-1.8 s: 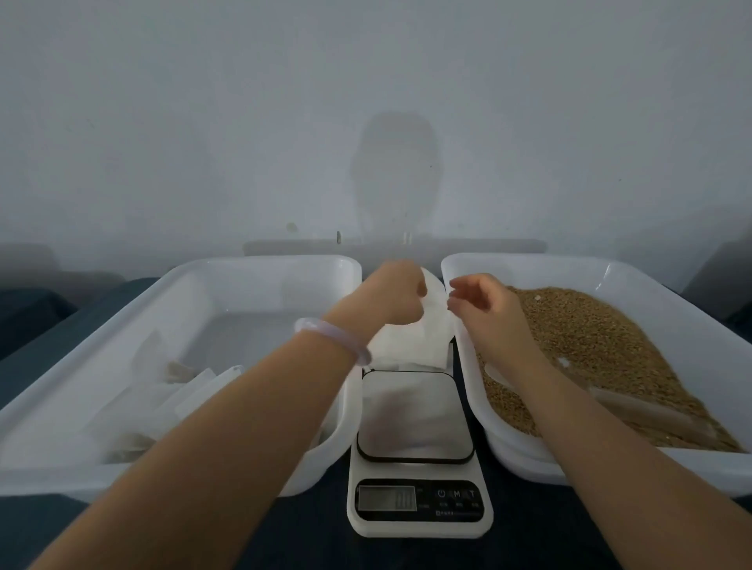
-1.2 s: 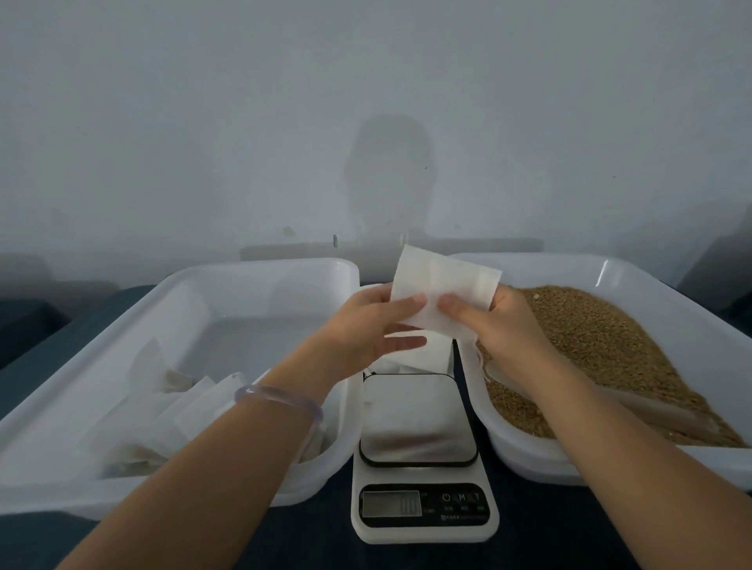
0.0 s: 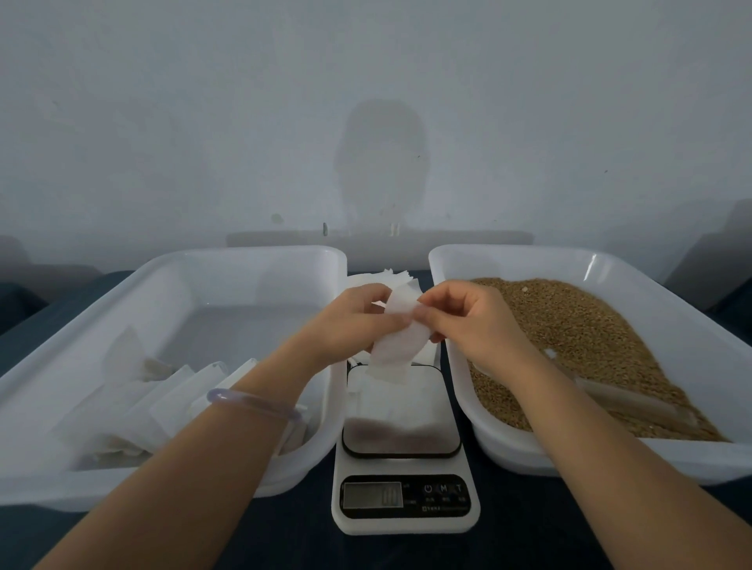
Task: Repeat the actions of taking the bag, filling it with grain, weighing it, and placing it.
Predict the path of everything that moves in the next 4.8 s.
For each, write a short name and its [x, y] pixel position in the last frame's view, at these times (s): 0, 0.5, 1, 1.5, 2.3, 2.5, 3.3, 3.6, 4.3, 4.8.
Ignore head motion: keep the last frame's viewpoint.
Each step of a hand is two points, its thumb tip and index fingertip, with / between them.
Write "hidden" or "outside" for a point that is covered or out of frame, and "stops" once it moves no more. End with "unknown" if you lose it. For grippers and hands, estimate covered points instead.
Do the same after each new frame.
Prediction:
white drawstring filter bag: [401, 329] [410, 275] [401, 337] [398, 322] [421, 304] [415, 310] [415, 307] [412, 312] [409, 326] [406, 328]
clear plastic scoop: [578, 387] [578, 387] [578, 387] [578, 387] [578, 387] [578, 387] [578, 387] [578, 387] [560, 379] [542, 362]
left hand: [414, 315]/[407, 316] [386, 286]/[383, 298] [417, 326]/[370, 325] [421, 321]/[410, 285] [406, 317]/[411, 260] [410, 321]/[401, 274] [407, 315]/[404, 260] [426, 328]/[396, 281] [429, 347]/[394, 311] [430, 348]/[397, 316]
right hand: [409, 310]/[414, 309] [438, 279]/[447, 280] [434, 325]/[395, 307] [407, 320]/[414, 328] [433, 316]/[397, 295] [432, 322]/[394, 294] [416, 335]/[386, 294] [416, 337]/[390, 290] [571, 397]/[574, 390] [555, 383]/[557, 379]

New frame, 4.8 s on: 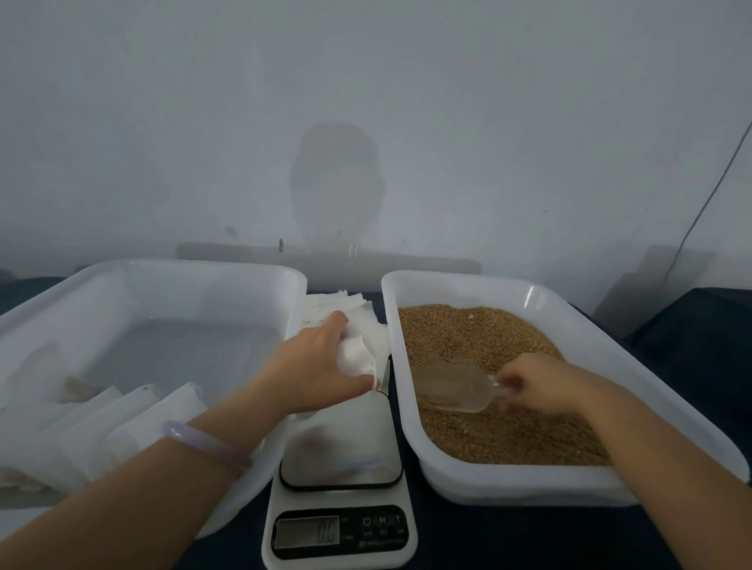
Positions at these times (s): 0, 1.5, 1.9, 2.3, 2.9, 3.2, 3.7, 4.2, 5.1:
white drawstring filter bag: [354, 353] [400, 324] [464, 352] [458, 352] [464, 358] [465, 359] [465, 357] [458, 352] [458, 352]
clear plastic scoop: [482, 389] [528, 395] [541, 365] [560, 363] [558, 318] [556, 315] [552, 307] [557, 327] [567, 369]
left hand: [376, 374]/[345, 340] [450, 360]/[415, 322] [495, 374]/[458, 341] [495, 372]/[449, 340] [499, 383]/[454, 345] [497, 381]/[454, 342] [500, 377]/[455, 345] [491, 368]/[451, 346] [484, 365]/[449, 344]
right hand: [494, 408]/[496, 405] [544, 394]/[528, 382] [560, 374]/[548, 354] [592, 370]/[570, 344] [586, 310]/[562, 289] [582, 306]/[558, 285] [584, 298]/[561, 276] [585, 326]/[568, 301] [591, 368]/[572, 349]

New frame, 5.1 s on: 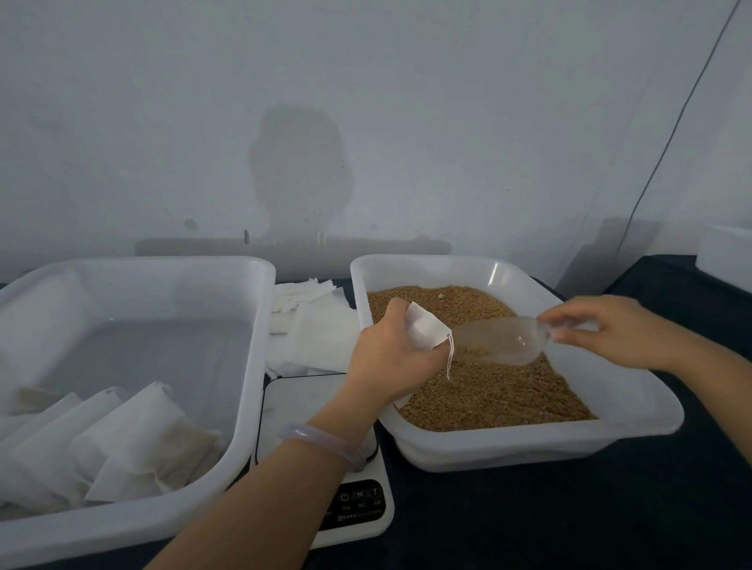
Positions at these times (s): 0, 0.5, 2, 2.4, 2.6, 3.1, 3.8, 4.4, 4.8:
white drawstring filter bag: [424, 329] [425, 331] [425, 331] [423, 331] [423, 330] [416, 327] [331, 301] [307, 342] [311, 378]
clear plastic scoop: [526, 337] [516, 297] [511, 292] [509, 289] [505, 301] [484, 371] [480, 380] stops
left hand: [449, 340]/[415, 322] [452, 343]/[416, 321] [451, 343]/[418, 319] [448, 341]/[416, 321] [448, 340]/[416, 324] [437, 326]/[419, 324] [336, 250]/[354, 268] [317, 365]/[309, 322] [293, 378]/[277, 378]
right hand: [548, 334]/[531, 318] [541, 292]/[522, 275] [536, 291]/[522, 270] [535, 288]/[517, 266] [532, 308]/[515, 288] [502, 377]/[490, 364] [465, 339]/[460, 324] [312, 357]/[317, 350] [310, 384]/[327, 370]

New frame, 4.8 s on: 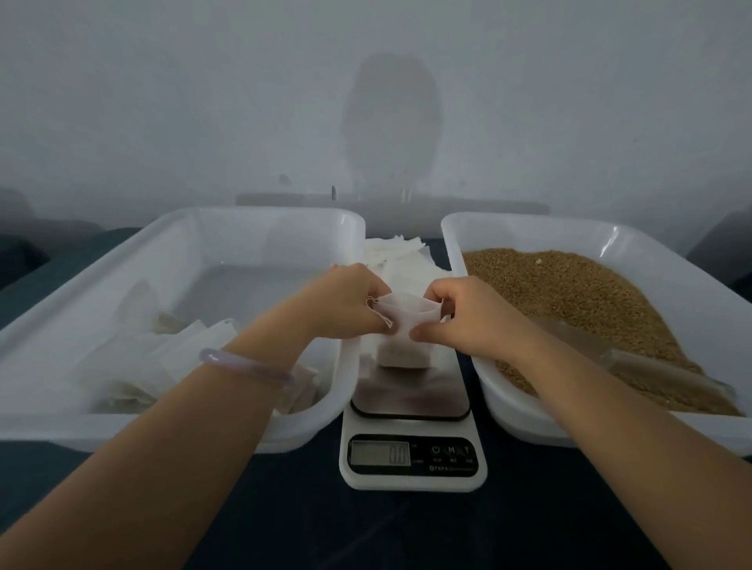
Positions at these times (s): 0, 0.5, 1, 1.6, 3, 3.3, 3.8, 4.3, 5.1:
white drawstring filter bag: [405, 330] [408, 333] [409, 323] [409, 323] [443, 273] [427, 268] [422, 267] [442, 262] [530, 289]
clear plastic scoop: [599, 353] [599, 353] [599, 353] [599, 353] [599, 353] [599, 353] [592, 348] [600, 382] [728, 255]
left hand: [387, 328]/[372, 327] [391, 328]/[378, 327] [405, 340]/[406, 303] [406, 341]/[409, 299] [446, 339]/[464, 298] [447, 330]/[454, 310] [443, 331]/[447, 295] [464, 322]/[453, 290] [514, 315]/[508, 291]
right hand: [404, 336]/[423, 324] [411, 337]/[425, 323] [404, 342]/[406, 284] [406, 342]/[406, 273] [457, 217]/[431, 228] [517, 230]/[512, 240] [605, 367]/[598, 354] [625, 391]/[597, 361] outside

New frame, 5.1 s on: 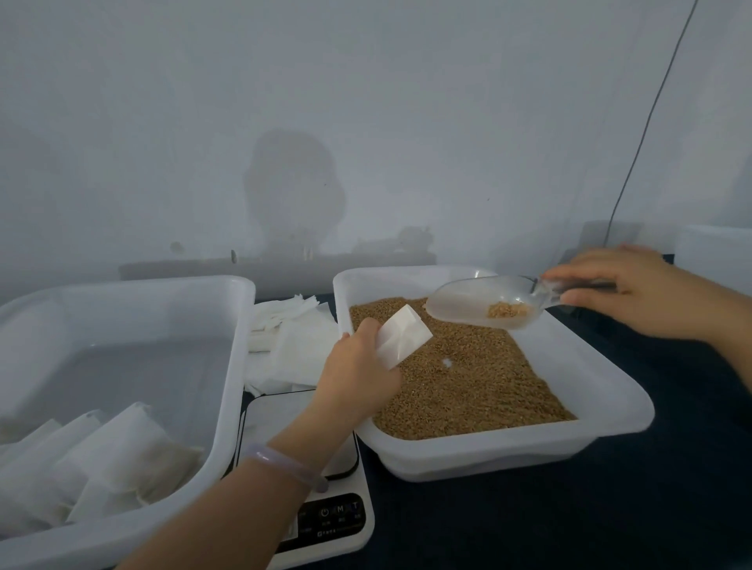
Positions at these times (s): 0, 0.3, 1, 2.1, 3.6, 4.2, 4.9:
white drawstring filter bag: [399, 338] [398, 340] [395, 336] [265, 334] [268, 413] [270, 411] [231, 339]
clear plastic scoop: [519, 299] [497, 285] [484, 276] [467, 389] stops
left hand: [390, 363]/[382, 343] [390, 364]/[380, 342] [390, 362]/[379, 342] [331, 373]/[315, 317] [290, 337]/[265, 374] [288, 335]/[276, 369] [250, 325]/[236, 331]
right hand: [561, 292]/[538, 276] [536, 266]/[512, 244] [521, 260]/[501, 233] [277, 313]/[287, 309] [270, 381]/[291, 341] [269, 385]/[286, 339] [287, 344]/[303, 335]

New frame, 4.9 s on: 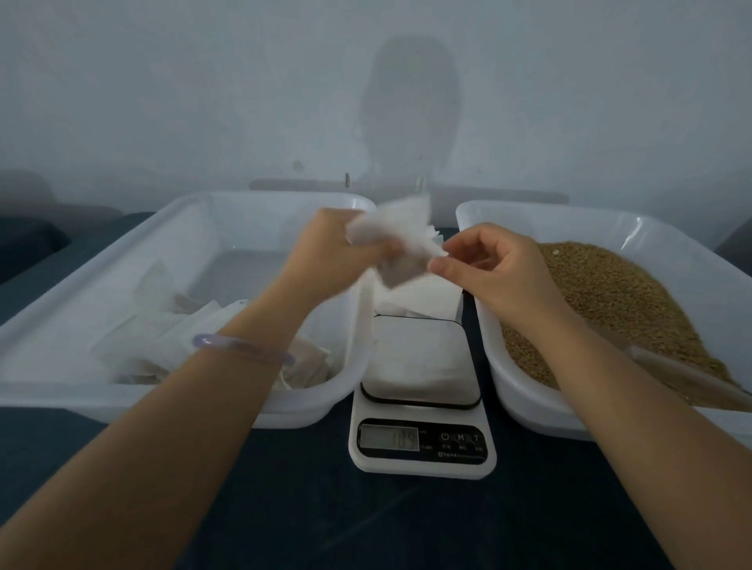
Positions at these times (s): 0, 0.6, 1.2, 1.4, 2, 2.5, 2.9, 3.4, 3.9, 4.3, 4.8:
white drawstring filter bag: [397, 241] [312, 352] [304, 353] [314, 355] [314, 355] [314, 355] [314, 355] [314, 355] hidden hidden hidden
white drawstring filter bag: [423, 296] [423, 296] [423, 296] [423, 296] [423, 260] [420, 253] [416, 253] [448, 231] [467, 218] [456, 205] [446, 246]
left hand: [389, 239]/[375, 243] [316, 334]/[301, 327] [311, 322]/[302, 319] [346, 280]/[353, 275] [382, 277]/[364, 268] [382, 278]/[362, 269] [382, 276]/[361, 268] [409, 242]/[391, 241] [459, 255]/[471, 193] [434, 213]/[457, 202] [452, 253]/[430, 250]
right hand: [427, 264]/[443, 257] [431, 260]/[441, 261] [432, 260]/[440, 265] [432, 264]/[438, 268] [402, 302]/[411, 289] [418, 287]/[419, 281] [431, 246]/[429, 250] [458, 223]/[451, 237] [469, 206]/[449, 219] [461, 220]/[445, 234] [449, 222]/[442, 212]

